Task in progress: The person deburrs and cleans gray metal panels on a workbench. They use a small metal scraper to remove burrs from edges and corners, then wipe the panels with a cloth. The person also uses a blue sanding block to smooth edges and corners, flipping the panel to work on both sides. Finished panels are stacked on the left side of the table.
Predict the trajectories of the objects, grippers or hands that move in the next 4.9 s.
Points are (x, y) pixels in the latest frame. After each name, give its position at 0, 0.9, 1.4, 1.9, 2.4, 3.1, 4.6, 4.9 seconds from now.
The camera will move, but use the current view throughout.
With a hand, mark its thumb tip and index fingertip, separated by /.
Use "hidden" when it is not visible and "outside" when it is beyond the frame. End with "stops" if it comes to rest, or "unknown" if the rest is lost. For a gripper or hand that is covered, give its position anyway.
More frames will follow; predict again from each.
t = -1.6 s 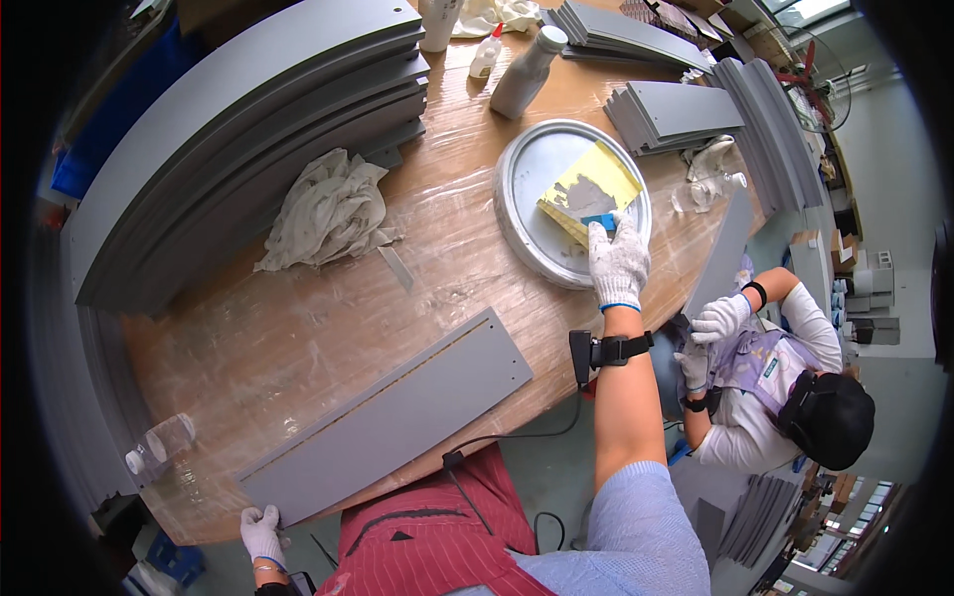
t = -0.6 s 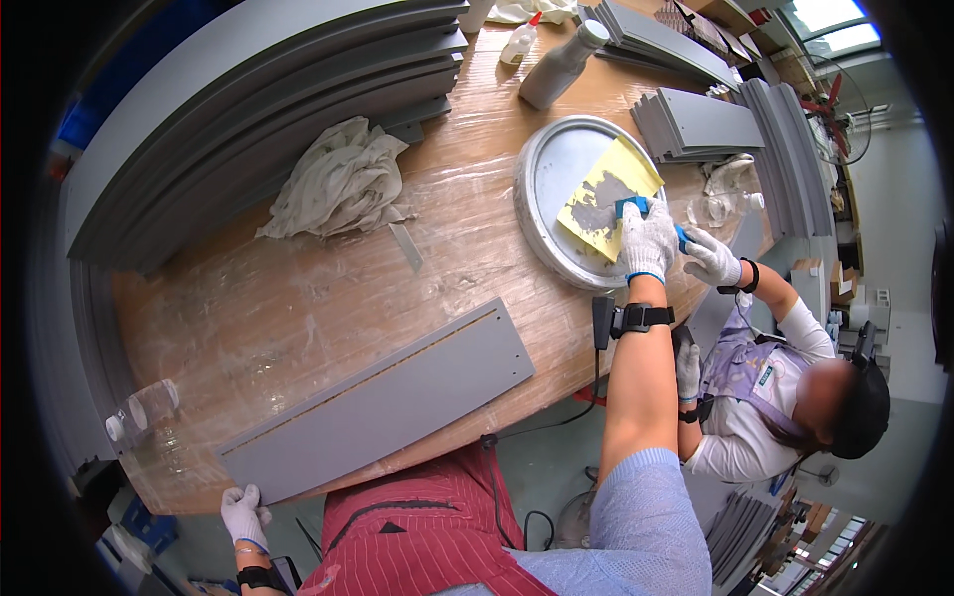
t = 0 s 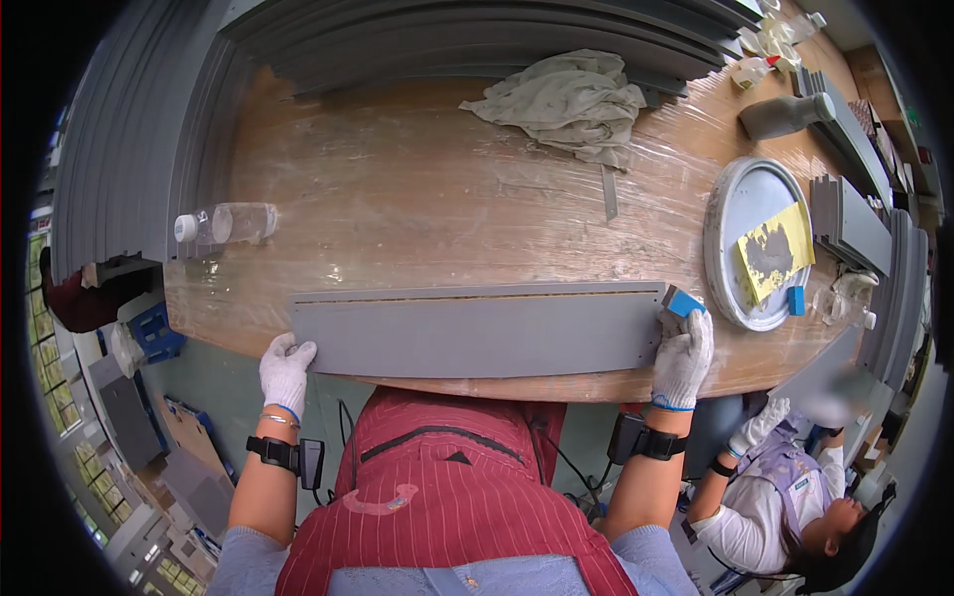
gray panel with a long groove: (480, 331) (287, 338) (223, 316) (208, 315) (277, 351) (279, 346) (282, 341) (348, 344)
blue sanding block: (683, 304) (446, 375) (208, 410) (212, 399) (189, 204) (184, 228) (201, 294) (407, 296)
left hand: (310, 347)/(298, 336) (167, 291)/(263, 260) (163, 292)/(261, 287) (156, 297)/(252, 290) (237, 338)/(269, 272) (251, 344)/(271, 283) (263, 345)/(271, 286) (267, 335)/(277, 281)
right hand: (703, 312)/(697, 297) (431, 417)/(474, 316) (233, 425)/(177, 378) (235, 407)/(179, 362) (203, 231)/(172, 164) (204, 257)/(164, 191) (208, 310)/(190, 254) (389, 298)/(419, 256)

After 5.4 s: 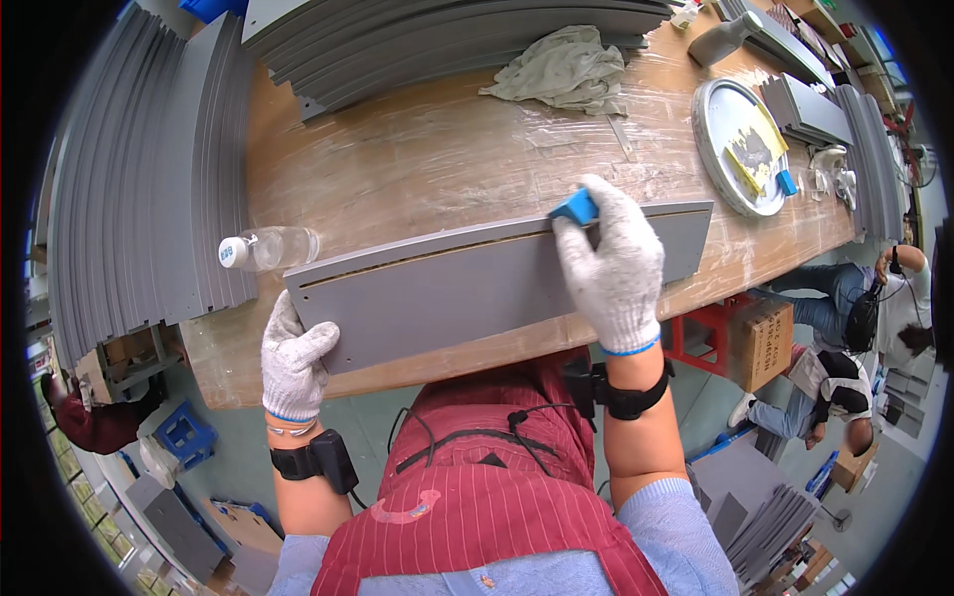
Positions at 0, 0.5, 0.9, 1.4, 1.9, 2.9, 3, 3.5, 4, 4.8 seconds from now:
gray panel with a long groove: (499, 283) (488, 285) (517, 283) (515, 294) (507, 292) (507, 269) (505, 267) (511, 265) (537, 268) (505, 295)
blue sanding block: (575, 209) (562, 207) (733, 203) (732, 209) (728, 207) (723, 285) (713, 278) (688, 287) (634, 305) (399, 421)
left hand: (331, 331)/(317, 278) (317, 329)/(303, 280) (311, 326)/(296, 279) (309, 320)/(289, 284) (308, 315)/(289, 287) (313, 306)/(321, 296) (314, 306)/(323, 298) (319, 304)/(327, 295) (336, 301)/(343, 288) (367, 302)/(383, 270)
right hand: (568, 216)/(586, 184) (563, 222)/(575, 185) (726, 203)/(737, 192) (737, 209)/(731, 195) (731, 206)/(731, 194) (723, 285)/(728, 278) (721, 280)/(725, 273) (679, 289)/(705, 278) (619, 309)/(649, 290) (402, 428)/(396, 407)

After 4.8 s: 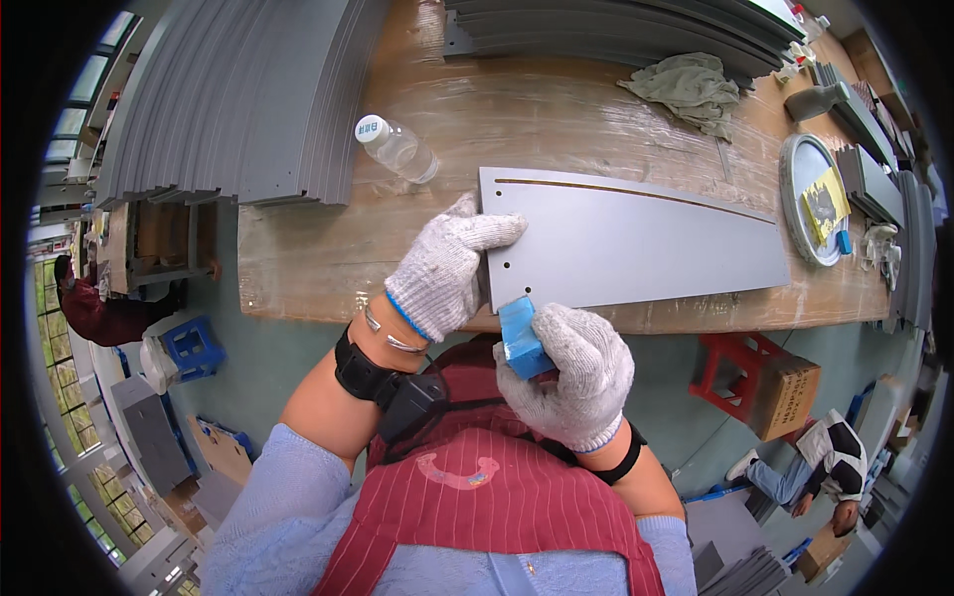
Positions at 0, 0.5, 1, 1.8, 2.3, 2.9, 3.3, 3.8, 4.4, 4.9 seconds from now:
gray panel with a long groove: (641, 246) (631, 233) (656, 245) (652, 277) (586, 213) (563, 225) (557, 224) (574, 236) (511, 243) (606, 237)
blue sanding block: (525, 337) (591, 339) (591, 388) (850, 405) (662, 337) (477, 53) (507, 71) (494, 58) (541, 153) (746, 218)
left hand: (512, 217)/(525, 197) (531, 211)/(553, 203) (576, 197)/(597, 209) (498, 287)/(537, 269) (508, 231)/(489, 125) (509, 241)/(513, 154) (500, 222)/(508, 164) (502, 243)/(518, 177) (473, 222)/(477, 175) (448, 219)/(447, 167)
right hand: (512, 352)/(544, 312) (555, 347)/(593, 318) (560, 388)/(576, 374) (832, 437)/(880, 379) (627, 374)/(686, 275) (488, 103)/(475, 26) (508, 90)/(502, 28) (497, 103)/(477, 21) (527, 172)/(559, 115) (732, 220)/(751, 204)

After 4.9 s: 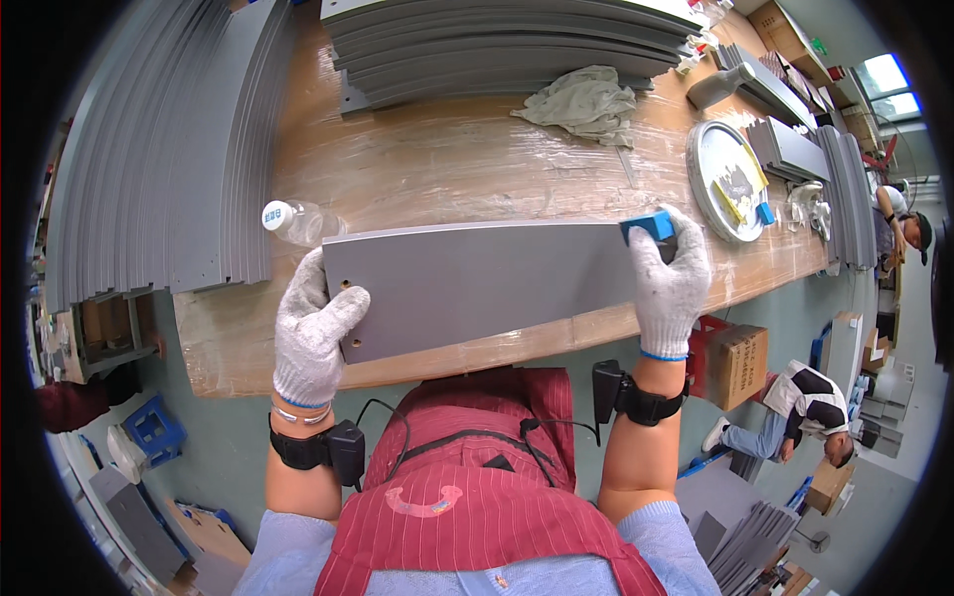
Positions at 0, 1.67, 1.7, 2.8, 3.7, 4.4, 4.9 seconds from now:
gray panel with a long groove: (507, 280) (492, 274) (492, 275) (509, 266) (556, 263) (545, 270) (536, 273)
blue sanding block: (647, 228) (683, 255) (684, 257) (704, 285) (556, 339) (435, 402) (450, 410)
left hand: (356, 294)/(348, 241) (295, 284)/(293, 257) (296, 281)/(295, 256) (319, 276)/(330, 266) (373, 273)/(383, 257) (410, 267)/(427, 254) (422, 265)/(444, 260)
right hand: (632, 233)/(651, 212) (681, 255)/(682, 251) (682, 258)/(683, 254) (690, 285)/(709, 281) (549, 342)/(582, 314) (435, 404)/(439, 371) (457, 412)/(453, 389)

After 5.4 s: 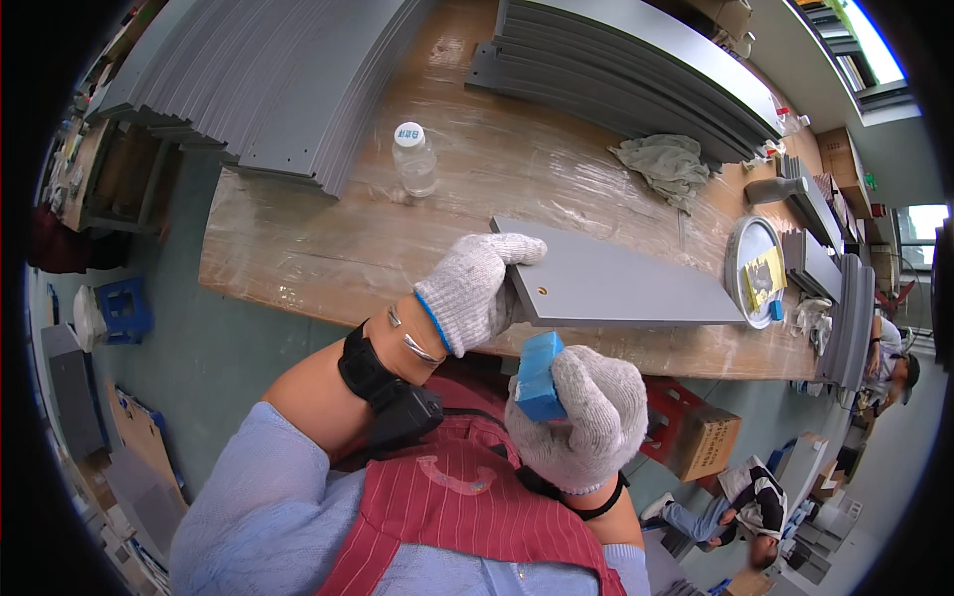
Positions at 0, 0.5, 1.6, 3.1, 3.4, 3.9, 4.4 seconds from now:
gray panel with a long groove: (626, 283) (618, 291) (539, 284) (539, 270) (564, 304) (486, 276) (542, 280)
blue sanding block: (541, 375) (714, 349) (760, 286) stops
crumpled white cloth: (663, 165) (663, 165) (664, 166) (713, 381) (801, 345) (614, 260) (723, 349)
left hand: (531, 242)/(541, 248) (487, 248)/(499, 236) (365, 205)/(391, 217) (396, 276)/(396, 216) (435, 295)/(466, 264) (332, 236)/(419, 213) (320, 197)/(418, 186)
right hand: (521, 383)/(552, 346) (703, 347)/(731, 343) (690, 178)/(690, 154) (751, 377)/(753, 366) (815, 357)/(820, 337) (593, 299)/(622, 255) (738, 336)/(738, 331)

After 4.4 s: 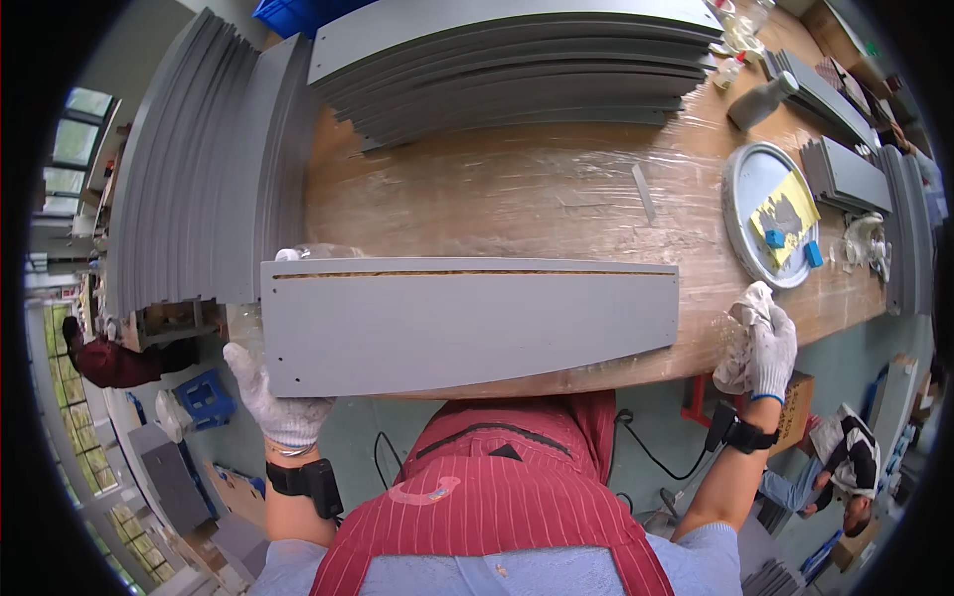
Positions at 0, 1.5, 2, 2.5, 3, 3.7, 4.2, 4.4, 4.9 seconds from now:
gray panel with a long groove: (484, 320) (472, 286) (304, 203) (241, 179) (251, 177) (259, 153) stops
crumpled white cloth: (744, 337) (430, 424) (364, 423) (395, 408) (394, 376) (525, 322) (647, 330) (646, 326) (694, 369)
plain gray panel with end holes: (514, 12) (514, 12) (514, 12) (514, 12) (514, 12) (514, 12) (547, 15) (554, 12) (562, 251)
left hand: (225, 348)/(295, 303) (341, 298)/(363, 275) (243, 374)/(251, 343) (246, 295)/(248, 274) (239, 282)/(257, 287) (339, 96)/(313, 83) (372, 81)/(361, 86) (403, 70)/(412, 71) (360, 330)/(370, 311)
right hand: (760, 317)/(761, 308) (487, 398)/(488, 397) (507, 358)/(496, 328) (515, 349)/(510, 335) (508, 326)/(504, 313) (553, 315)/(556, 291) (641, 316)/(643, 295) (636, 319)/(638, 293) (720, 353)/(720, 338)

